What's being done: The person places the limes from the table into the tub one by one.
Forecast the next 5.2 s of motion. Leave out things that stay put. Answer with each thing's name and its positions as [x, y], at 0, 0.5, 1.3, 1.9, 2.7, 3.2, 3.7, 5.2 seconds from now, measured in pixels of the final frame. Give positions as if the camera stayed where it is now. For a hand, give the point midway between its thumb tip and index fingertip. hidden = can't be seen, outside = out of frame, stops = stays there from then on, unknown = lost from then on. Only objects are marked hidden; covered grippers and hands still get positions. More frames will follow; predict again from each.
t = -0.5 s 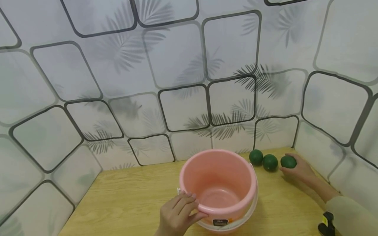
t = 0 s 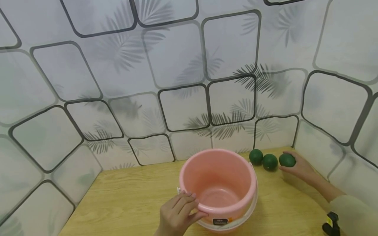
dark green lime: [287, 161] [286, 159] [284, 159] [278, 159] [275, 159] [275, 159] [273, 158] [263, 157]
right hand: [281, 159] [279, 158] [276, 158] [270, 158] [267, 160] [266, 159] [265, 158] [254, 157]

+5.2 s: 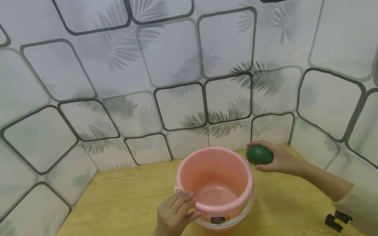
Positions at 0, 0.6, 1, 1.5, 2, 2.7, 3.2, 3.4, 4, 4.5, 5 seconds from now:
dark green lime: [260, 155] [249, 152] [243, 151] [236, 153] [226, 156] [218, 157] [203, 198] stops
right hand: [251, 156] [241, 154] [234, 153] [228, 155] [218, 158] [211, 162] [212, 155] [212, 155] [214, 150] [217, 146] [221, 143]

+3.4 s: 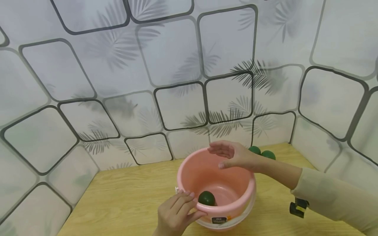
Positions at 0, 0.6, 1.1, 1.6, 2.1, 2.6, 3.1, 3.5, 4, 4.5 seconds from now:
right hand: [213, 155] [215, 150] [218, 146] [222, 143] [228, 140] [232, 140] [235, 141] [237, 142] [241, 142] [246, 142]

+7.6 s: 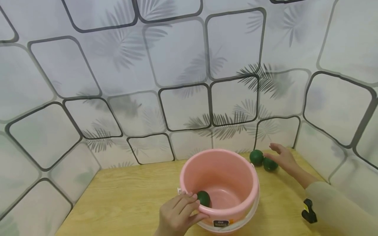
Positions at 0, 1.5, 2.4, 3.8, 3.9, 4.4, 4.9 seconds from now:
dark green lime: [270, 164] [273, 171] [274, 168] [275, 179] stops
left hand: [204, 208] [201, 218] [204, 210] stops
right hand: [267, 149] [268, 164] [270, 166] [267, 176] stops

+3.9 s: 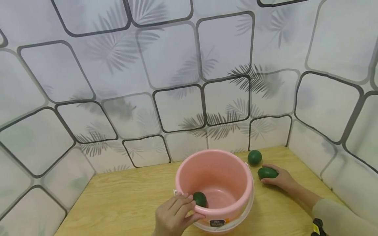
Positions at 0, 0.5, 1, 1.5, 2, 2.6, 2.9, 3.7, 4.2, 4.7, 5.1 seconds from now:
dark green lime: [268, 173] [269, 172] [269, 172] [266, 170] [265, 167] [264, 165] [261, 162] [261, 157] [260, 153] [261, 150] [259, 150]
right hand: [262, 172] [263, 171] [263, 171] [260, 170] [260, 167] [258, 165] [255, 162] [254, 157] [254, 153] stops

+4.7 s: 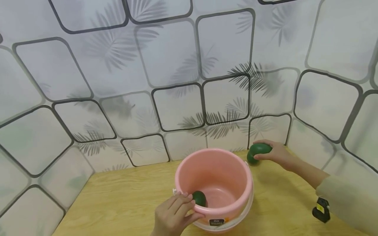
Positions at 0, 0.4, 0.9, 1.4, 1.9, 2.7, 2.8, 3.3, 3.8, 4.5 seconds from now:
dark green lime: [260, 149] [259, 149] [256, 148] [255, 147] [255, 148] [251, 152] [250, 152] [243, 157] [236, 162] [227, 164]
right hand: [254, 149] [252, 149] [249, 148] [248, 148] [247, 148] [243, 154] [242, 154] [236, 160] [229, 164] [219, 166]

